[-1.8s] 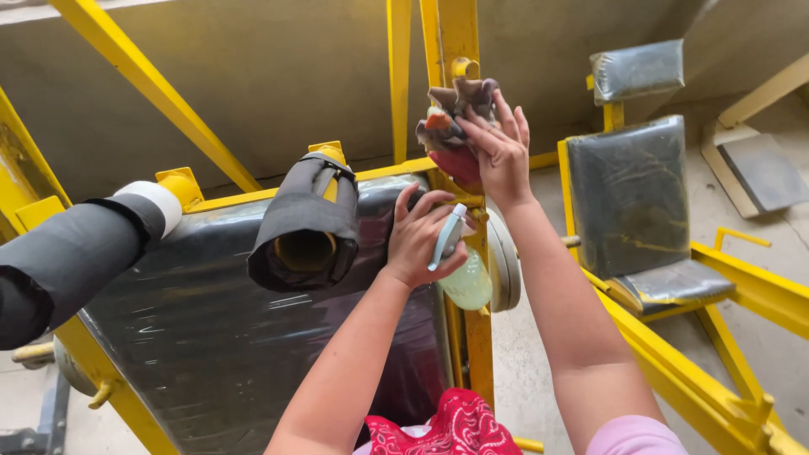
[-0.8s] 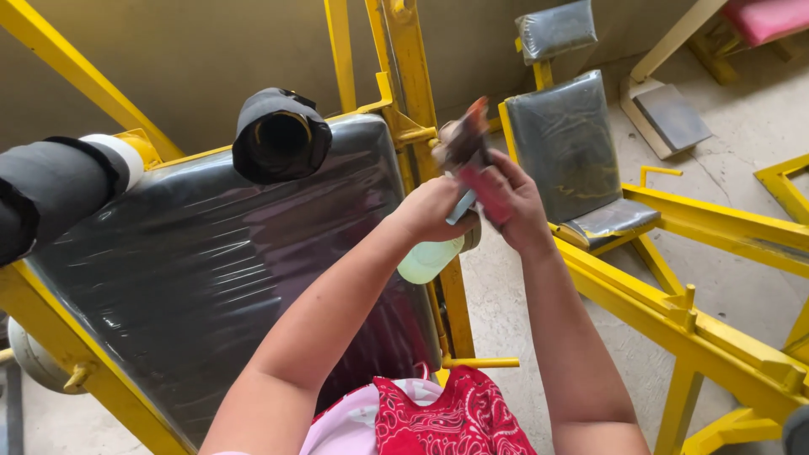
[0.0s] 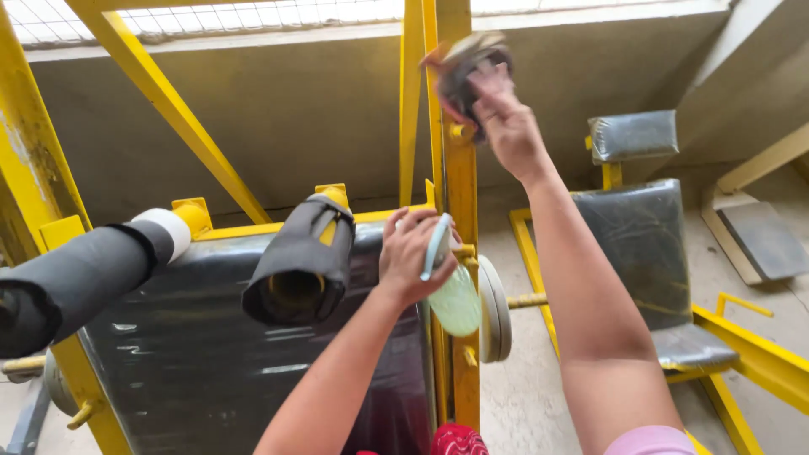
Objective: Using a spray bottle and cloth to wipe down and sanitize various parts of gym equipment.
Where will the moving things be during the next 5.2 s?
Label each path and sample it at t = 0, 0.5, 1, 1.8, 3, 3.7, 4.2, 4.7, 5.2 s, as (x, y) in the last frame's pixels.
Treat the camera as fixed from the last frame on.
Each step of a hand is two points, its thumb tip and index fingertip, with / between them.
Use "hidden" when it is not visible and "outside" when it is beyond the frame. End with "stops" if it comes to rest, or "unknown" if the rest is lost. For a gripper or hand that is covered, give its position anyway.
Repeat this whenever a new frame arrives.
green spray bottle with light blue trigger: (449, 284) (449, 270) (440, 270) (449, 313) (419, 385) outside outside outside outside
multicolored cleaning cloth: (468, 78) outside (444, 46) (458, 181) (457, 252) (342, 361) (196, 441) (242, 435) (344, 388)
left hand: (451, 258)/(454, 237) (449, 244)/(453, 232) (443, 245)/(444, 226) (449, 300)/(460, 281) (431, 364)/(435, 342) outside outside outside outside
right hand: (490, 93)/(492, 61) outside (463, 60)/(449, 30) (470, 194)/(462, 167) (463, 254)/(459, 233) (354, 381)/(332, 361) (219, 446)/(185, 454) (256, 453)/outside (366, 400)/(342, 411)

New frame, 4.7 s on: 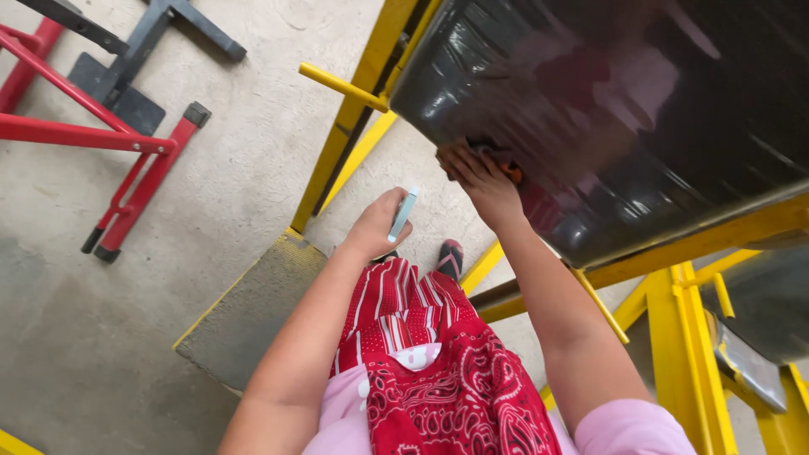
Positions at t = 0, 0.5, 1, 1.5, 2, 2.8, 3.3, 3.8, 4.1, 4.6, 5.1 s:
green spray bottle with light blue trigger: (398, 221) (492, 265) (436, 257) (402, 212) (388, 181) (371, 154) (371, 146) (365, 146) (368, 149) (366, 146) (357, 155)
multicolored cleaning cloth: (478, 158) (586, 246) (493, 194) (448, 119) outside (392, 130) (405, 69) outside outside outside (519, 17)
left hand: (407, 222)/(404, 199) (495, 276)/(500, 242) (441, 264)/(441, 236) (406, 222)/(413, 194) (393, 193)/(403, 159) (375, 155)/(375, 140) (377, 154)/(375, 133) (372, 155)/(375, 133) (377, 159)/(380, 131) (374, 157)/(379, 129) (368, 162)/(370, 136)
right hand: (470, 184)/(451, 162) (585, 274)/(562, 255) (482, 225)/(468, 200) (446, 129)/(436, 106) outside (409, 124)/(394, 120) (419, 78)/(420, 63) outside outside (479, 12)/(480, 5) (477, 40)/(498, 22)

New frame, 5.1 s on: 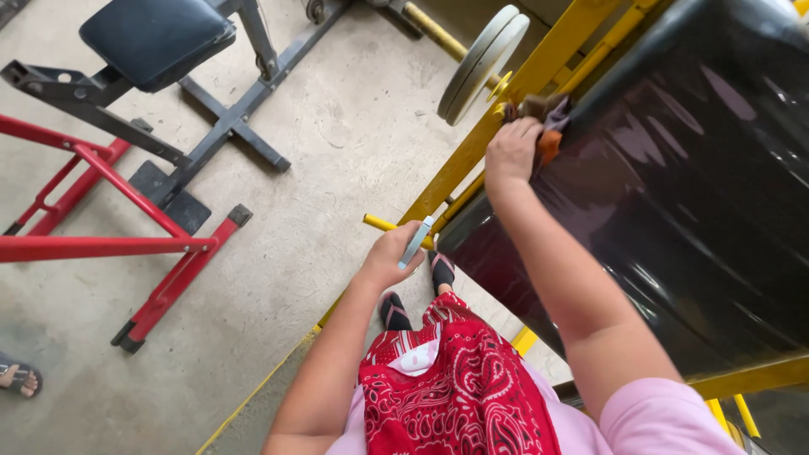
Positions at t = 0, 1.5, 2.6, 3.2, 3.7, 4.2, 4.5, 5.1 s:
green spray bottle with light blue trigger: (413, 246) (382, 302) (323, 401) (332, 368) (334, 353) (346, 345) (361, 346) (377, 326)
multicolored cleaning cloth: (541, 120) (409, 207) (322, 275) (324, 296) (321, 293) (348, 273) (361, 263) (381, 301)
left hand: (424, 253)/(425, 229) (388, 305)/(382, 281) (331, 394)/(312, 382) (333, 358)/(317, 352) (335, 343)/(318, 338) (348, 341)/(336, 330) (367, 343)/(355, 330) (386, 326)/(382, 312)
right hand: (505, 138)/(521, 124) (413, 203)/(409, 201) (338, 272)/(312, 270) (344, 301)/(316, 293) (327, 293)/(307, 288) (356, 277)/(349, 258) (372, 263)/(357, 252) (395, 293)/(383, 293)

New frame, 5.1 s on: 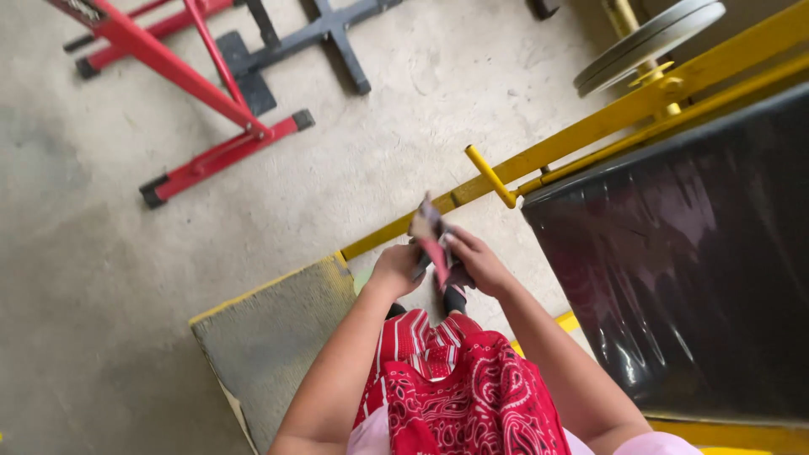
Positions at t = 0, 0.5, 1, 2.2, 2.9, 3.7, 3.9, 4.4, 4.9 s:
green spray bottle with light blue trigger: (415, 262) (459, 255) (505, 224) (565, 170) (508, 125) (525, 99) (538, 114) (582, 176) (608, 157)
multicolored cleaning cloth: (434, 238) (523, 223) outside (715, 102) (643, 160) (642, 177) (643, 179) (609, 218) (668, 206)
left hand: (423, 266)/(425, 252) (470, 265)/(480, 246) (506, 235)/(524, 214) (565, 182)/(595, 161) (503, 134)/(535, 128) (516, 110)/(547, 109) (528, 123)/(555, 125) (565, 177)/(593, 189) (603, 172)/(621, 184)
right hand: (455, 235)/(441, 230) (542, 222)/(525, 222) outside (722, 120)/(726, 108) (645, 161)/(650, 148) (634, 180)/(639, 166) (641, 186)/(649, 170) (600, 230)/(613, 210) (689, 225)/(703, 210)

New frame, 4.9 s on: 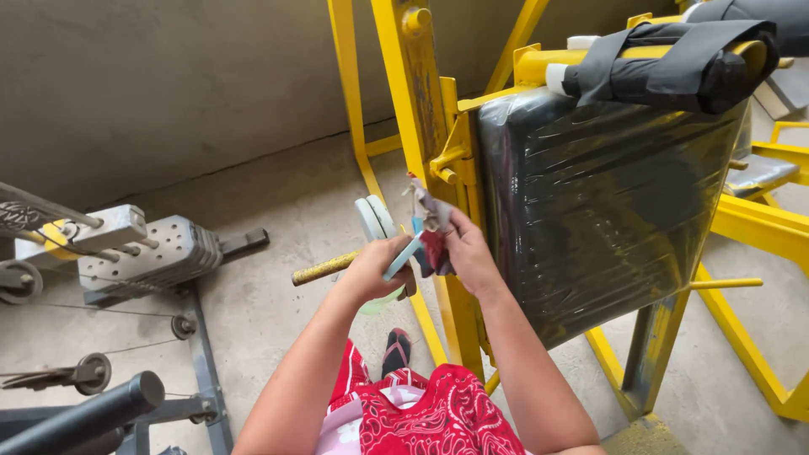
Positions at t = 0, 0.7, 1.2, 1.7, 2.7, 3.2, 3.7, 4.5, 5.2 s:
green spray bottle with light blue trigger: (394, 272) (385, 224) (381, 242) (412, 224) (430, 226) (433, 224) (431, 227) (451, 319) (475, 323)
multicolored cleaning cloth: (430, 227) (447, 75) (443, 94) (433, 158) (476, 213) (485, 188) (476, 241) (486, 303) (537, 255)
left hand: (406, 275)/(415, 259) (399, 223)/(404, 200) (393, 246)/(401, 224) (420, 223)/(435, 194) (439, 224)/(458, 205) (443, 222)/(457, 204) (441, 229)/(450, 215) (460, 333)/(468, 316) (478, 334)/(501, 316)
right hand: (443, 216)/(431, 204) (443, 112)/(444, 64) (445, 116)/(457, 79) (459, 156)/(448, 142) (487, 225)/(486, 214) (509, 206)/(509, 186) (488, 260)/(485, 237) (493, 319)/(496, 300) (542, 283)/(555, 261)

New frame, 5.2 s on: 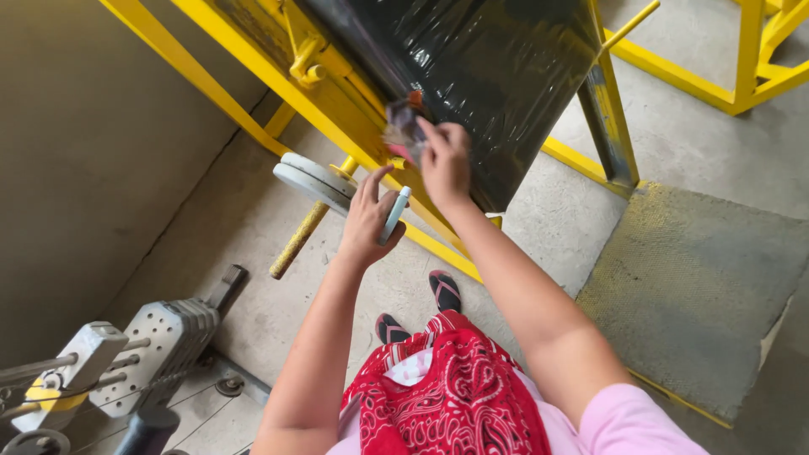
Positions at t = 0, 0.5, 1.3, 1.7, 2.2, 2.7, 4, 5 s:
green spray bottle with light blue trigger: (391, 221) (379, 225) (385, 213) (387, 216) (384, 216) (378, 227) (238, 332) (174, 273)
multicolored cleaning cloth: (404, 128) (437, 212) (437, 238) (429, 205) (447, 216) (429, 223) (280, 205) (91, 99)
left hand: (402, 228)/(405, 199) (392, 228)/(395, 208) (396, 213)/(392, 189) (400, 216)/(394, 188) (395, 216)/(392, 189) (387, 233)/(380, 207) (250, 332)/(238, 313) (185, 261)/(169, 242)
right hand: (429, 148)/(421, 120) (444, 210)/(449, 206) (440, 251)/(440, 228) (442, 207)/(445, 196) (450, 231)/(448, 203) (442, 214)/(431, 210) (297, 237)/(278, 219) (129, 136)/(103, 115)

